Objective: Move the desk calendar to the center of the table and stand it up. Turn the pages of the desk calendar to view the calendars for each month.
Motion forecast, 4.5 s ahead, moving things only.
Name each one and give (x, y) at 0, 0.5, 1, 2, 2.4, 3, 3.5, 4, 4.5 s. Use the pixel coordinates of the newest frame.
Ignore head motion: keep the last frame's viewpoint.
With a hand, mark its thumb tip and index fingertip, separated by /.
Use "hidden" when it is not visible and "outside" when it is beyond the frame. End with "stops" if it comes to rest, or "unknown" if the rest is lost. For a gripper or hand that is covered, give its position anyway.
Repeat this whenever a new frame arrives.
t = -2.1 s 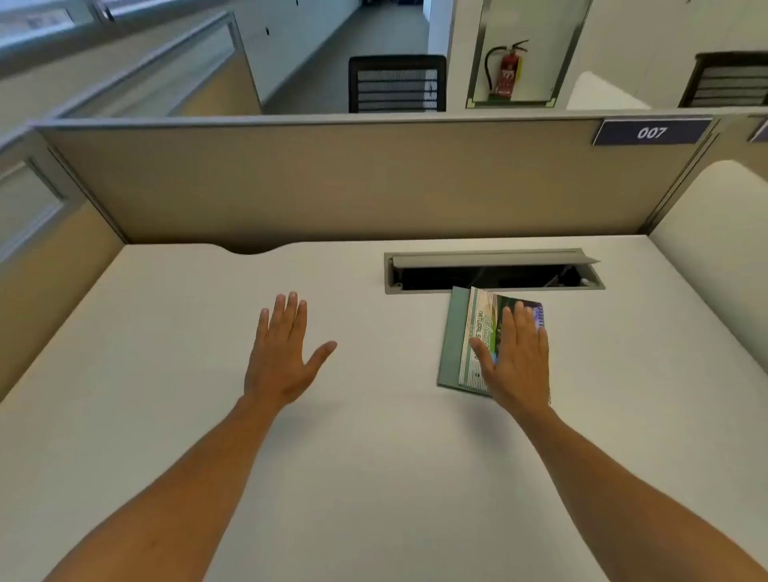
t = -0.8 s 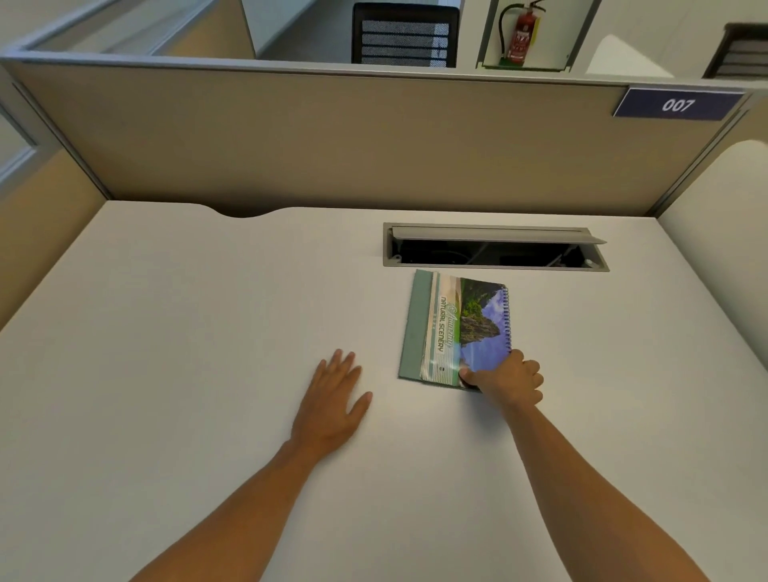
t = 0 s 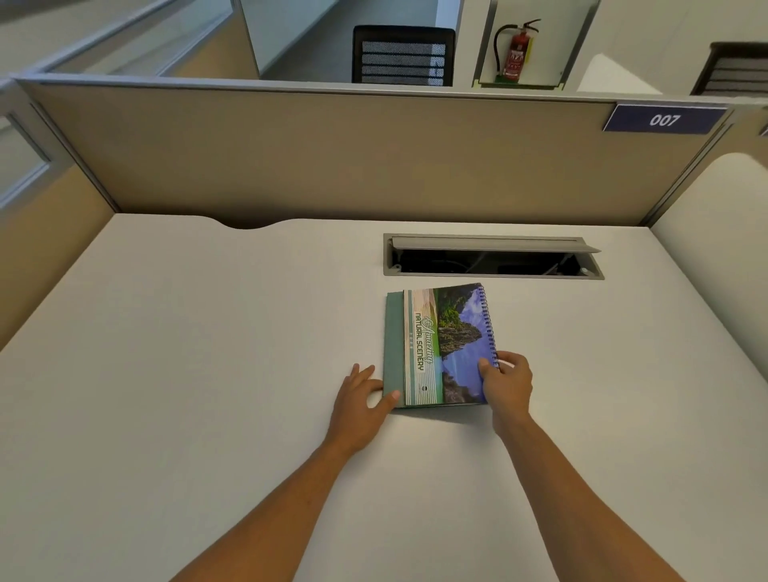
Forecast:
spiral-bound scenic desk calendar: (439, 346) (388, 342) (382, 362) (359, 334) (321, 272) (321, 248) stops
left hand: (394, 391)/(387, 381) (349, 354)/(313, 319) (335, 368)/(308, 343) (314, 354)/(282, 341) (290, 293)/(262, 283) (299, 284)/(272, 264) (287, 296)/(273, 280) (285, 296)/(273, 279) (292, 302)/(276, 279)
right hand: (482, 361)/(496, 357) (433, 321)/(432, 310) (425, 328)/(426, 322) (411, 341)/(433, 317) (364, 284)/(381, 245) (362, 290)/(377, 239) (373, 274)/(381, 258) (374, 272)/(380, 271) (390, 265)/(388, 275)

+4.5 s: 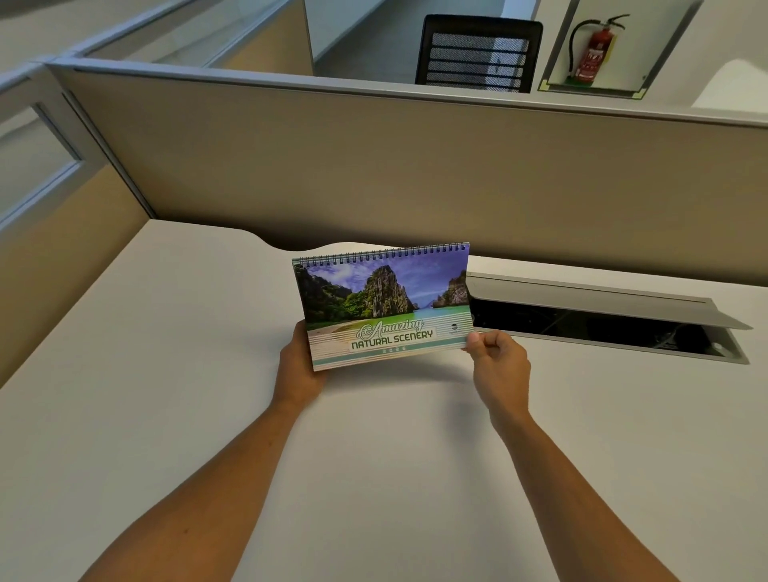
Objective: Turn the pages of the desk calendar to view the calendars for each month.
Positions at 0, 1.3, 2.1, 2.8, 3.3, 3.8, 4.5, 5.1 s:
right hand: (474, 331)/(469, 343) (465, 181)/(449, 183) (446, 330)/(461, 317) (485, 325)/(467, 332) (495, 202)/(459, 205) (442, 305)/(461, 284) (456, 325)/(464, 317) (486, 280)/(482, 299)

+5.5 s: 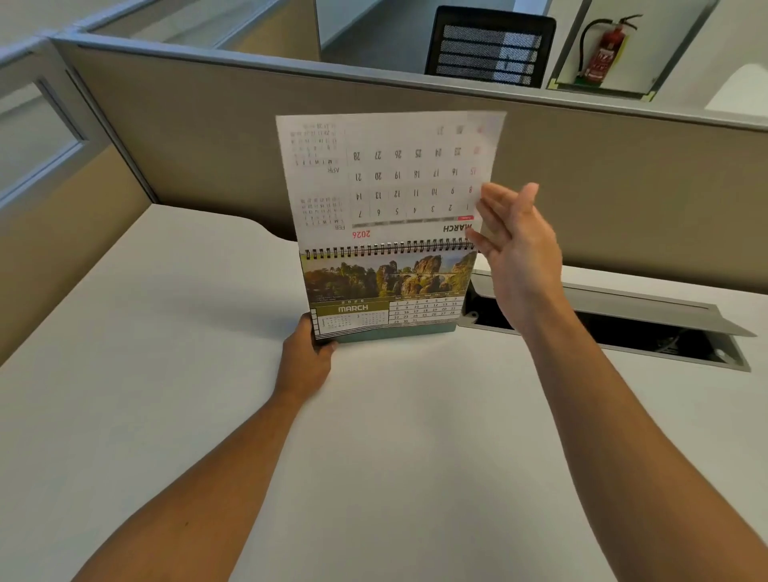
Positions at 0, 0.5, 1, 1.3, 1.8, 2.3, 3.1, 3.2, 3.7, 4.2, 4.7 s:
right hand: (523, 188)/(478, 191) (447, 320)/(459, 307) (451, 326)/(465, 328) (464, 322)/(469, 322) (484, 318)/(468, 320) (515, 197)/(473, 212) (447, 323)/(457, 304) (451, 323)/(464, 310) (484, 313)/(475, 320) (554, 210)/(499, 216) (454, 294)/(461, 285)

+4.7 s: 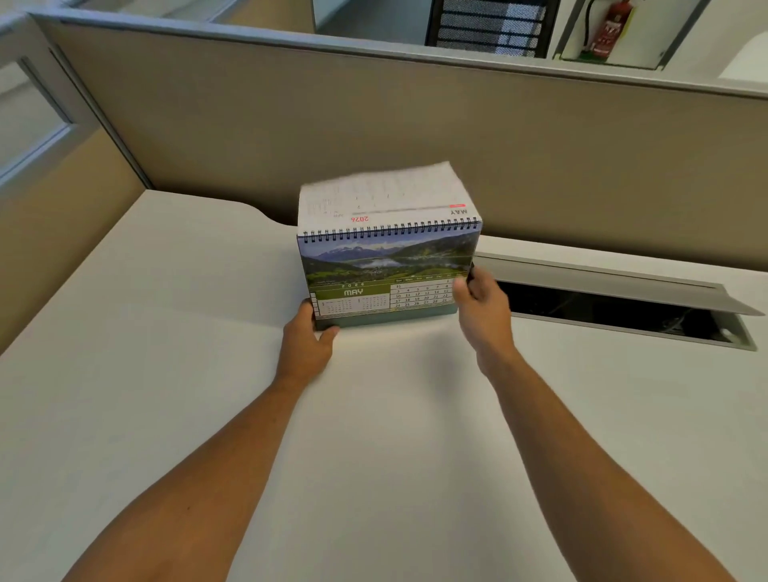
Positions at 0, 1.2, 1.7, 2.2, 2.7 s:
left hand: (340, 327)/(326, 302) (334, 328)/(327, 307) (337, 328)/(325, 303) (337, 328)/(323, 304) (333, 336)/(299, 300)
right hand: (456, 276)/(463, 267) (518, 239)/(499, 248) (464, 211)/(461, 202) (451, 274)/(458, 244) (468, 298)/(492, 263)

